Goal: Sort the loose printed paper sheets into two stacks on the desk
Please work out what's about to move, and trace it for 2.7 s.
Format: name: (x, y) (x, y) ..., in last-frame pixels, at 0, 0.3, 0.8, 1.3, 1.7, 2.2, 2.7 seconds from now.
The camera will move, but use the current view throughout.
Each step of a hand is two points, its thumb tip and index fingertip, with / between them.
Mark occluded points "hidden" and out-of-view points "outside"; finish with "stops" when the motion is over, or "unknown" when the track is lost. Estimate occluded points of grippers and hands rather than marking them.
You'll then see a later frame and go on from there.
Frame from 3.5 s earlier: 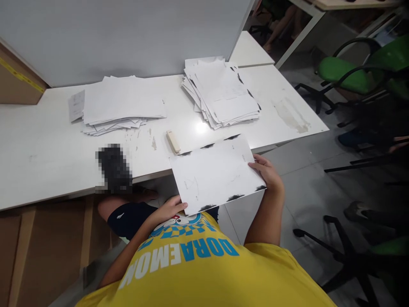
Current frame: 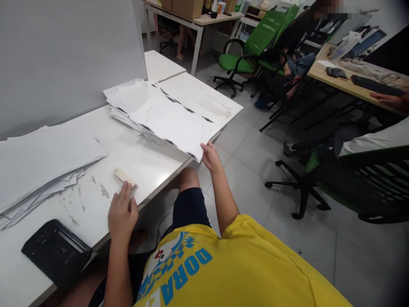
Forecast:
white paper sheet with black edge marks: (179, 125) (167, 108) (166, 108) (163, 108) (163, 106) (162, 111) (161, 116)
left hand: (133, 199)/(130, 183) (133, 199)/(130, 182) (135, 198)/(131, 182) (136, 198)/(131, 182) (136, 198)/(131, 182) (105, 221)/(100, 202) (55, 235)/(29, 225)
right hand: (200, 144)/(200, 138) (184, 125)/(188, 118) (186, 124)/(190, 113) (177, 122)/(187, 114) (182, 123)/(183, 121) unknown

